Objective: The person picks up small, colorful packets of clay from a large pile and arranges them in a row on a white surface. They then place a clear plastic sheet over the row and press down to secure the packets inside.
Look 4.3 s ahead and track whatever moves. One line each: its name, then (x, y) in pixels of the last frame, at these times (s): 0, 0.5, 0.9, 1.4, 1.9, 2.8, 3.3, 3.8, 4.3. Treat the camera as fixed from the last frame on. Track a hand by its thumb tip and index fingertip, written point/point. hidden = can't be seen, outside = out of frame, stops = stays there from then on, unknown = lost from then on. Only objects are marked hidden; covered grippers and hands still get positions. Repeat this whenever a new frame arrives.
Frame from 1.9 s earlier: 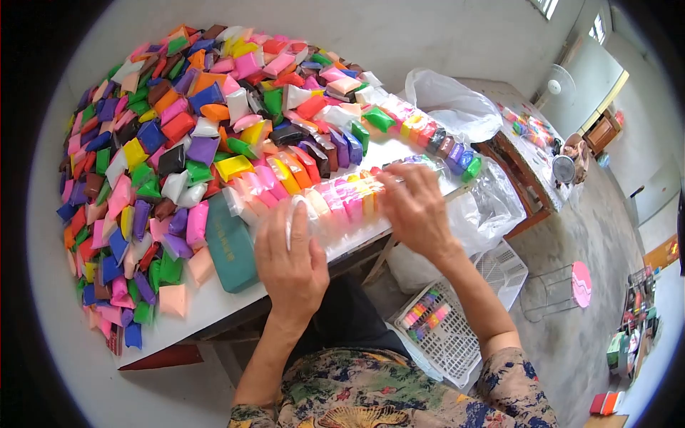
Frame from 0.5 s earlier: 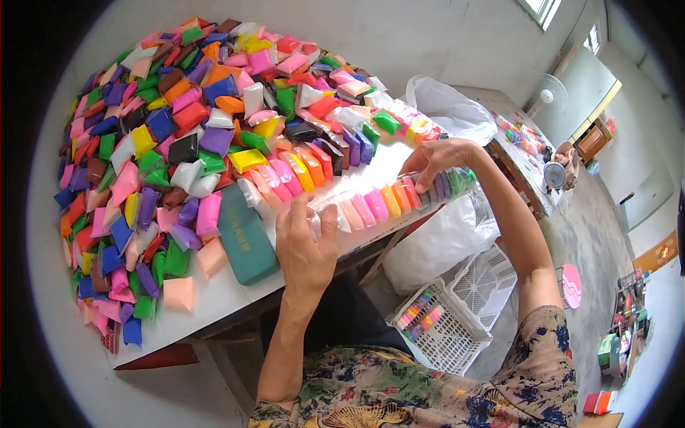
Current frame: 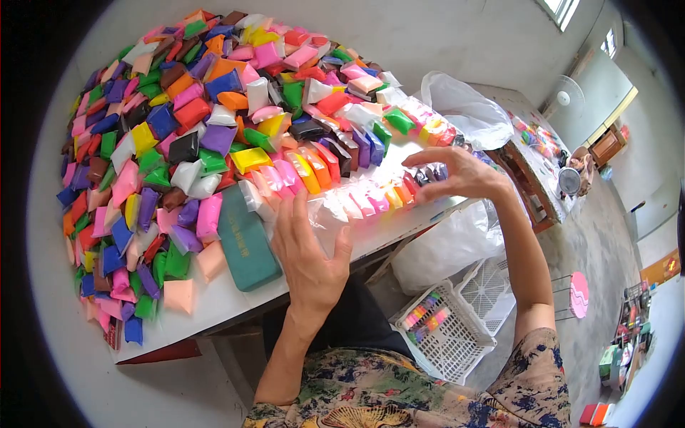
clear bag filled with colorful clay packets: (385, 197) (397, 196) (396, 207) (396, 210) (402, 213) (414, 210) stops
clear bag filled with colorful clay packets: (436, 129) (436, 129) (436, 129) (436, 129) (436, 129) (455, 140) (482, 155) (464, 145) (445, 132)
left hand: (340, 230)/(301, 194) (386, 217)/(382, 165) (373, 243)/(375, 200) (363, 248)/(364, 218) (384, 254)/(374, 215) (348, 262)/(338, 220) (346, 249)/(342, 206) stops
right hand: (417, 201)/(407, 164) (418, 211)/(407, 169) (409, 227)/(416, 191) (419, 226)/(422, 203) (403, 237)/(415, 201) (455, 157)/(475, 133) (484, 175)/(494, 168) (466, 163)/(479, 155) (430, 157)/(453, 128)

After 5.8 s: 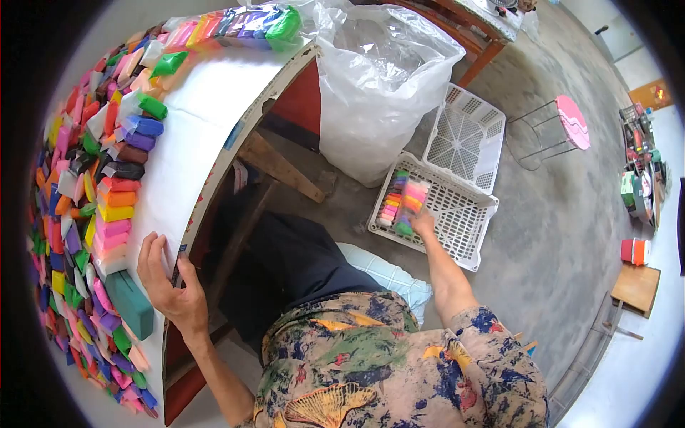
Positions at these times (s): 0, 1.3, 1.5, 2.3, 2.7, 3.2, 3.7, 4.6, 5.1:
empty clear plastic bag: hidden hidden hidden (390, 34) outside outside (188, 289) (163, 277) (173, 286)
left hand: (175, 259)/(160, 236) (177, 257)/(155, 241) (181, 257)/(157, 240) (183, 257)/(159, 237) (182, 256)/(158, 237) (179, 256)/(155, 240) (97, 339)/(117, 245) (141, 308)/(135, 288) (122, 299)/(105, 291)
right hand: (407, 218)/(420, 210) (370, 52)/(379, 45) (364, 64)/(376, 55) (393, 48)/(395, 49) (412, 10)/(416, 7) (492, 23)/(483, 2) (270, 339)/(259, 356) (249, 262)/(228, 273) (207, 205)/(180, 204)

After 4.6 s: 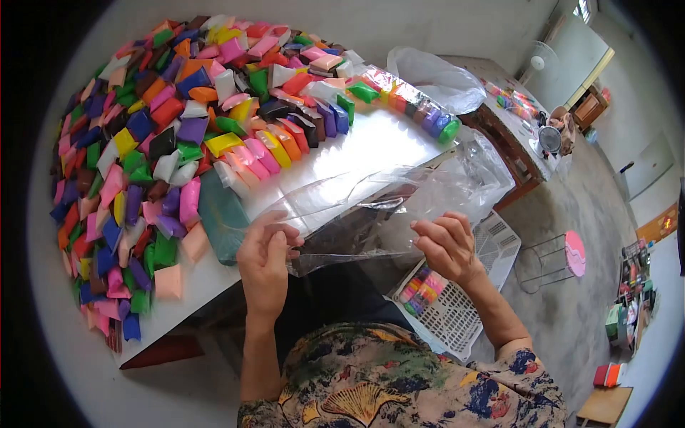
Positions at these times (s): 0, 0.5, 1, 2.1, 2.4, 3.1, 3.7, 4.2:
empty clear plastic bag: (348, 219) (353, 230) (355, 197) (459, 137) (391, 88) (368, 185) (343, 192) (347, 189)
left hand: (278, 232)/(286, 213) (286, 208)/(296, 187) (286, 208)/(292, 175) (370, 235)/(365, 210) (404, 232)/(389, 200) (327, 216)/(314, 197) (310, 216)/(275, 196) (314, 212)/(275, 182)
right hand: (420, 242)/(420, 238) (395, 200)/(390, 187) (325, 200)/(324, 180) (534, 181)/(446, 117) (419, 166)/(374, 101) (361, 214)/(345, 193) (352, 199)/(366, 155) (368, 169)/(382, 138)

